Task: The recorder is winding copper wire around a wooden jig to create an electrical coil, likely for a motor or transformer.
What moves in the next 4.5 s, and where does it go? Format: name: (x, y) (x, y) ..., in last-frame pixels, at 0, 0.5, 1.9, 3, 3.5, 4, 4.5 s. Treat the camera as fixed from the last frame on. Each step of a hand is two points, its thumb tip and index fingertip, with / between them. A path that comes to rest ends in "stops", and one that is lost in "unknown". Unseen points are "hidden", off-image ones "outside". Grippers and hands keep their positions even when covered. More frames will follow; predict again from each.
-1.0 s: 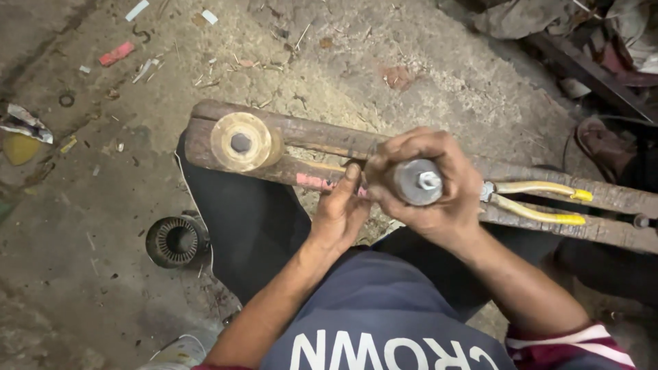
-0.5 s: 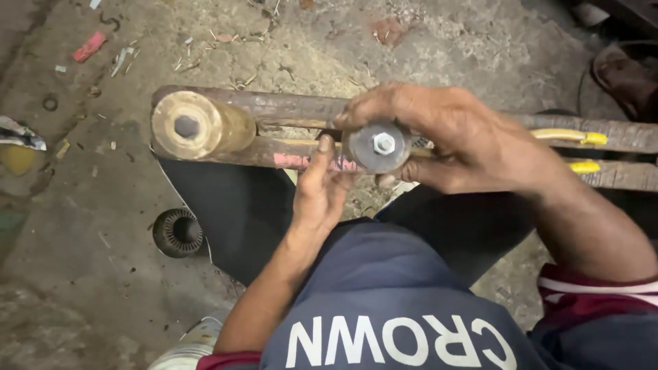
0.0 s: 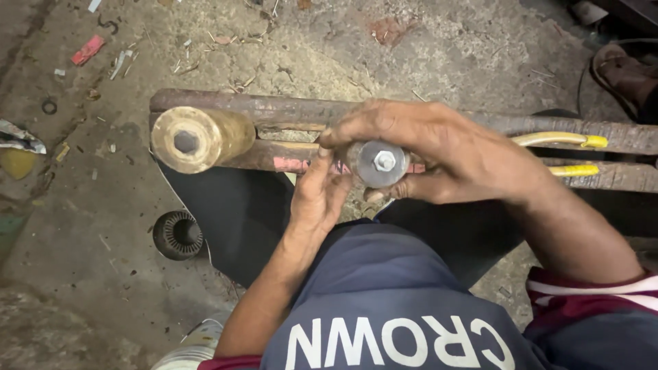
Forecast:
wooden spool with grey washer and nut: (378, 162) (370, 150) (361, 152) hidden hidden hidden (374, 159)
left hand: (321, 149)/(344, 128) (321, 148)/(337, 123) (328, 149)/(335, 129) (334, 154)/(331, 131) (333, 157)/(333, 140) (335, 154)/(326, 129) (327, 164)/(338, 148)
right hand: (371, 205)/(336, 131) (360, 203)/(329, 122) (415, 151)/(387, 141) (413, 137)/(425, 120) (416, 128)/(408, 108) (397, 145)/(421, 127) (479, 172)/(507, 111)

